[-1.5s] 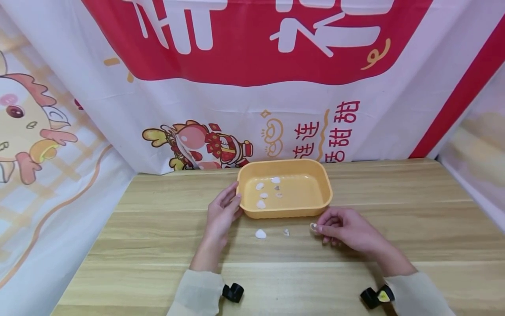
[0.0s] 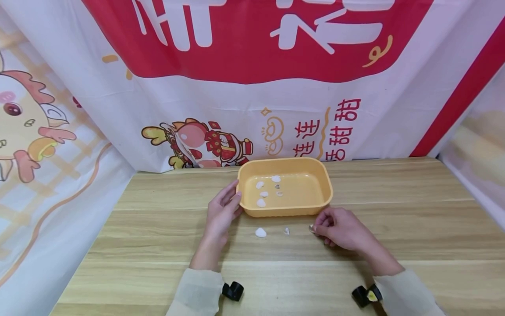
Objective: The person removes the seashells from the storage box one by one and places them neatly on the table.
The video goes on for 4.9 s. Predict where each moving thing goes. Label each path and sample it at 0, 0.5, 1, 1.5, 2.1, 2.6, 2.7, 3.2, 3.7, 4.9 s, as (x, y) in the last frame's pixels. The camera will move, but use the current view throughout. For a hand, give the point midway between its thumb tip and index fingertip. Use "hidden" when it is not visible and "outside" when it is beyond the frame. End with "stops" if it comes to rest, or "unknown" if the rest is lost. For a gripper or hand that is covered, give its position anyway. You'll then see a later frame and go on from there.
right hand: (310, 228) (311, 228) (311, 227) (311, 227) (310, 227) (312, 220) (313, 218) (310, 207) (274, 196) (254, 201)

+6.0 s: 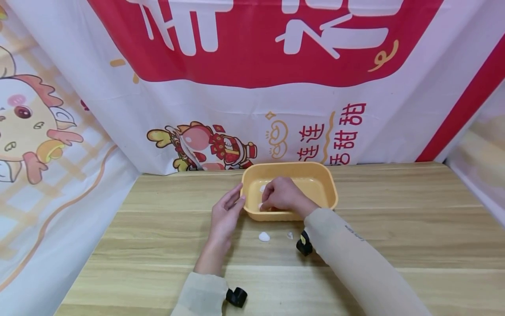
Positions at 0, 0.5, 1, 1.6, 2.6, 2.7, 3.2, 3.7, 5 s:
large white seashell: (261, 206) (263, 205) (271, 199) (283, 205) (288, 224) (288, 226) (283, 237) (268, 253) (262, 259)
right hand: (258, 206) (260, 204) (270, 199) (281, 206) (286, 222) (286, 224) (280, 235) (264, 250) (259, 259)

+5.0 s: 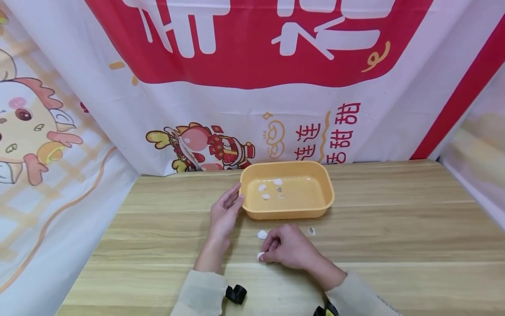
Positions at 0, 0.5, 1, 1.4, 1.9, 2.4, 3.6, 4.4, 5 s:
right hand: (258, 256) (257, 254) (266, 238) (283, 220) (291, 213) (290, 203) (279, 195) stops

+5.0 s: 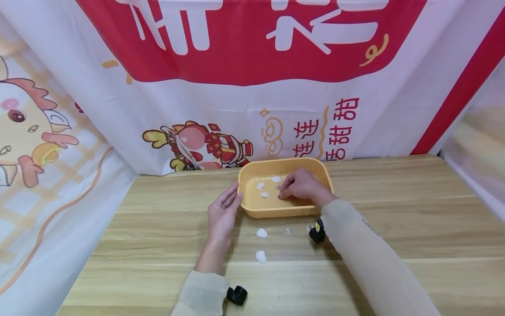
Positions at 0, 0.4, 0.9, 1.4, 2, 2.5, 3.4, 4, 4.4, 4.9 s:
small cream seashell: (280, 196) (279, 196) (278, 197) (277, 196) (276, 196) (274, 193) (275, 182) (275, 168) (278, 171) (286, 183)
right hand: (276, 194) (276, 194) (277, 195) (275, 195) (273, 195) (272, 192) (272, 181) (274, 168) (277, 170) (286, 182)

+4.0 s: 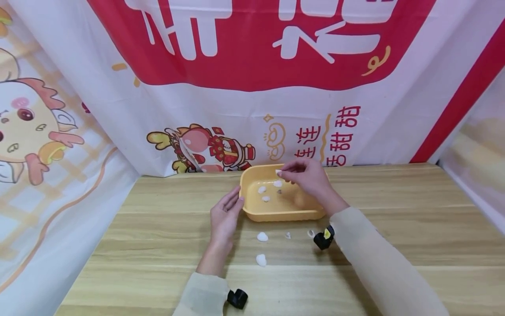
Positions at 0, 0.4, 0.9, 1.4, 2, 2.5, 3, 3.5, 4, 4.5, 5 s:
small cream seashell: (279, 172) (282, 175) (290, 187) (291, 207) (290, 235) (289, 251) (290, 254) stops
right hand: (276, 172) (279, 173) (288, 186) (289, 206) (288, 234) (286, 250) (287, 254) (286, 255) (286, 255) (286, 255) (288, 250)

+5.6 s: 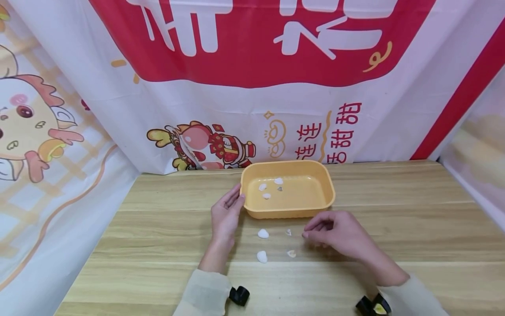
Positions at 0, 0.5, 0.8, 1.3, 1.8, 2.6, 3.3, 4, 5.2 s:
right hand: (300, 232) (293, 215) (284, 202) (267, 196) (262, 195) (261, 196) (262, 197) (259, 194) (265, 192)

